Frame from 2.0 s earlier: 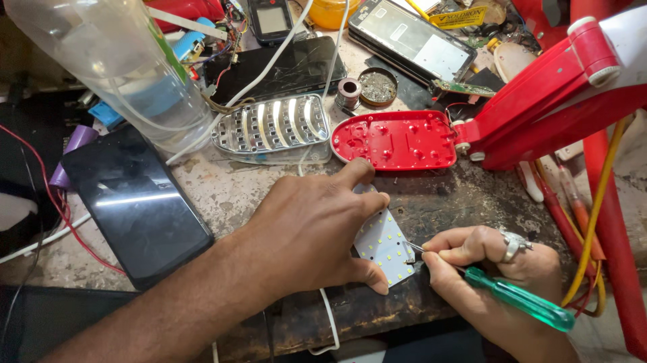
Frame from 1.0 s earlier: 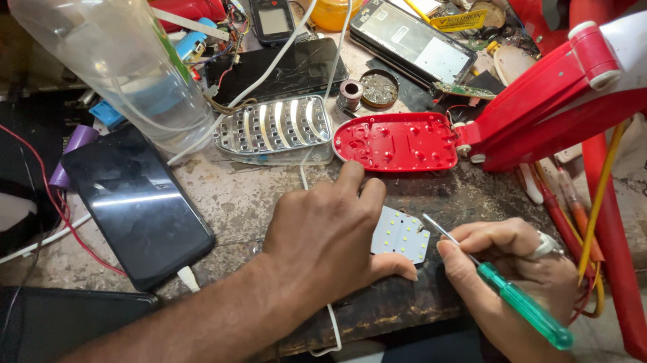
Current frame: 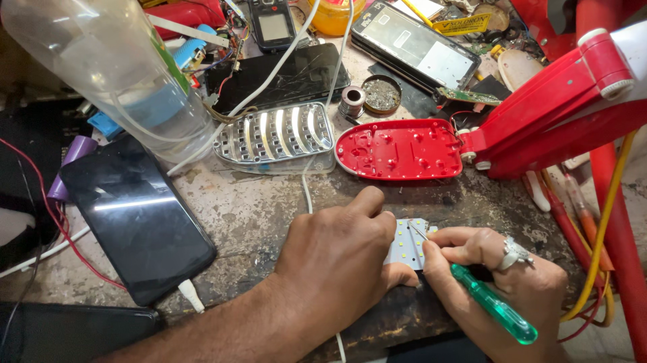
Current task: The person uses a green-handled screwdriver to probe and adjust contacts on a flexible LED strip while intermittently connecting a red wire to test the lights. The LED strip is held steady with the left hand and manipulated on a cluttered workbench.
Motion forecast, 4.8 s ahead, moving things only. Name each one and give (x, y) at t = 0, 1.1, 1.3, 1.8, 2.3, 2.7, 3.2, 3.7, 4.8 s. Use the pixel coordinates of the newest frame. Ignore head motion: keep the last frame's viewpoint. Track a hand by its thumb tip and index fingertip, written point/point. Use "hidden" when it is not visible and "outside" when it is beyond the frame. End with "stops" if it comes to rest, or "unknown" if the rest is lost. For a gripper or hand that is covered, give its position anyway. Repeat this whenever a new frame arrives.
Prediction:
green-handled screwdriver: (474, 287) (465, 285) (479, 267) (468, 272) (468, 281) (455, 278) (461, 276) (461, 276) (538, 277)
left hand: (408, 285)/(376, 245) (406, 279)/(370, 244) (409, 281)/(371, 244) (407, 281)/(372, 244) (403, 278)/(372, 243) (403, 275)/(373, 241) (403, 277)/(370, 243) (403, 275)/(371, 239) (400, 275)/(378, 221)
right hand: (430, 245)/(443, 253) (424, 241)/(444, 253) (431, 237)/(446, 246) (426, 244)/(439, 243) (426, 242)/(441, 251) (418, 236)/(433, 243) (420, 236)/(439, 245) (422, 235)/(438, 245) (507, 223)/(501, 212)

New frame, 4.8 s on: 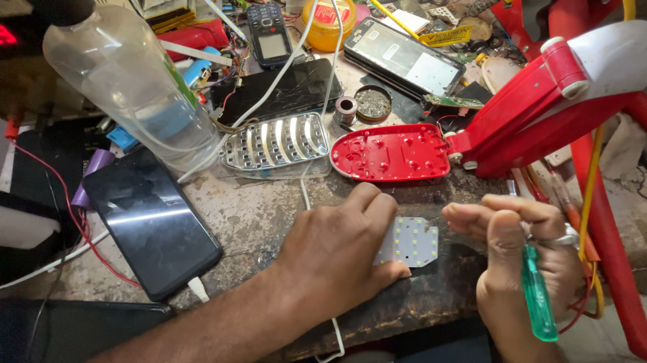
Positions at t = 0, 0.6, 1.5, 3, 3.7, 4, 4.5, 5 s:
green-handled screwdriver: (532, 272) (505, 261) (481, 287) (465, 278) (450, 275) (461, 277) (451, 275) (467, 275)
white LED strip board: (407, 241) (421, 260) (394, 246) stops
left hand: (400, 276)/(377, 223) (412, 284)/(409, 231) (406, 290)/(375, 223) (407, 287)/(370, 237) (404, 284)/(370, 232) (404, 285)/(369, 236) stops
right hand: (499, 221)/(494, 211) (437, 240)/(445, 216) (433, 254)/(446, 251) (421, 244)/(437, 250) (411, 243)/(426, 242) (419, 248)/(430, 249) (414, 253)/(424, 246) (422, 243)/(434, 245)

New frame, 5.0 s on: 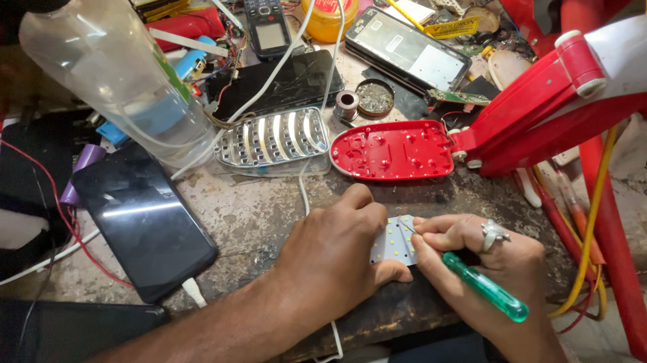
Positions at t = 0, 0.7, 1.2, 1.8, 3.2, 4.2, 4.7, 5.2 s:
green-handled screwdriver: (466, 273) (457, 267) (439, 275) (460, 268) (453, 273) (458, 271) (458, 269) (447, 266)
left hand: (403, 285)/(371, 235) (404, 281)/(374, 231) (397, 269)/(376, 225) (404, 276)/(373, 226) (402, 277)/(373, 229) (403, 279)/(374, 231) (402, 278)/(374, 228) (399, 274)/(375, 226)
right hand: (421, 241)/(434, 243) (416, 248)/(424, 242) (405, 235)/(421, 239) (413, 233)/(429, 235) (407, 234)/(423, 234) (410, 238)/(428, 238) (411, 234)/(424, 234) (403, 230)/(420, 227)

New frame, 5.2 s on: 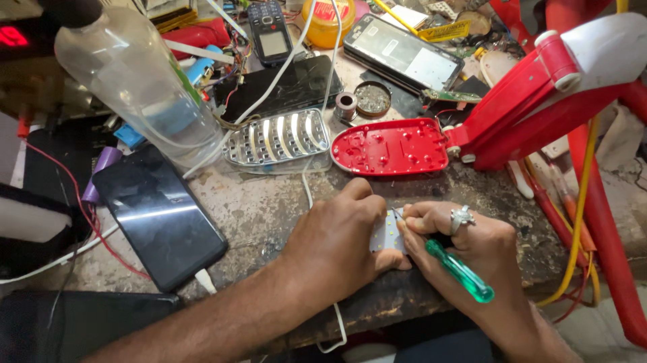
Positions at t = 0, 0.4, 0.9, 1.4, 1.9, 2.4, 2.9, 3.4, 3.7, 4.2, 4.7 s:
green-handled screwdriver: (447, 260) (511, 242) (521, 245) (530, 244) (506, 271) (488, 257) (420, 207) (468, 200) (461, 208) stops
white LED strip board: (388, 232) (400, 233) (422, 241) (418, 244) (383, 215) (350, 219) (354, 225) (367, 222) stops
left hand: (401, 269)/(376, 223) (397, 267)/(380, 207) (405, 266)/(413, 203) (412, 280)/(408, 208) (380, 203)/(363, 177) (355, 208)/(331, 160) (354, 210)/(338, 174) (360, 262)/(372, 209) (366, 270)/(375, 205) (368, 272)/(374, 209) (368, 271)/(373, 211)
right hand: (404, 226)/(420, 223) (468, 199)/(457, 189) (448, 228)/(443, 193) (472, 225)/(452, 199) (433, 249)/(437, 226) (440, 258)/(447, 241) (400, 195)/(390, 181) (436, 225)/(440, 204) (425, 226)/(431, 208) (416, 229)/(428, 208) (416, 231)/(432, 211)

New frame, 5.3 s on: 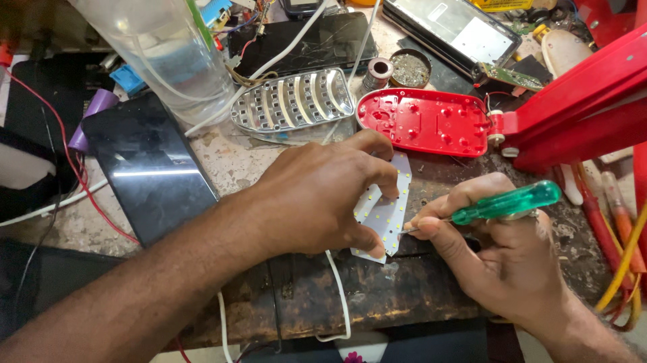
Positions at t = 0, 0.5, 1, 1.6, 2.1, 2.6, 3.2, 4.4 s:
green-handled screwdriver: (482, 210) (473, 167) (473, 170) (466, 158) (465, 163) (465, 160) (465, 160) (462, 151)
right hand: (431, 223)/(449, 206) (436, 195)/(440, 174) (427, 196)/(437, 179) (429, 190)/(434, 171) (425, 192)/(430, 176) (424, 191)/(433, 171) (424, 189)/(432, 168) (424, 184)/(432, 164)

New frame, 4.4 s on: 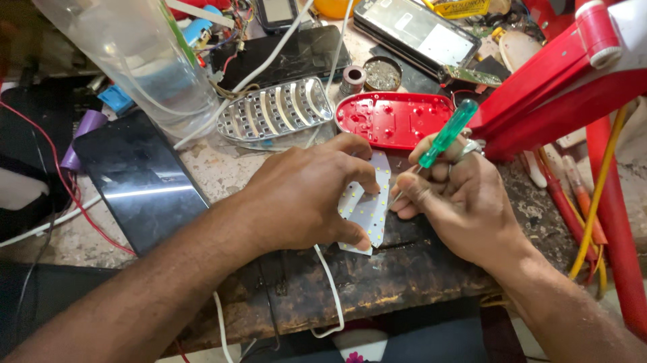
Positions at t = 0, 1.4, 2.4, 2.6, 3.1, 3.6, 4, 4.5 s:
green-handled screwdriver: (438, 147) (435, 174) stops
red test wire: (77, 205) (77, 205) (475, 279) (472, 258) (494, 279) (486, 278) (485, 279) (482, 283)
thin black test wire: (269, 300) (269, 300) (269, 300) (269, 300) (287, 291) (255, 326) (248, 332) (249, 344)
left hand: (359, 252)/(369, 196) (365, 152)/(375, 150) (387, 298)/(440, 243) (423, 258)/(425, 246) (361, 164)/(358, 150) (328, 237)/(332, 227) (329, 244)/(331, 234) (319, 254)/(332, 243)
right hand: (407, 182)/(413, 162) outside/(290, 354) (505, 297)/(507, 277) (491, 280)/(503, 257) (422, 215)/(423, 201) (417, 216)/(423, 206) (417, 216)/(424, 209) (417, 222)/(423, 208)

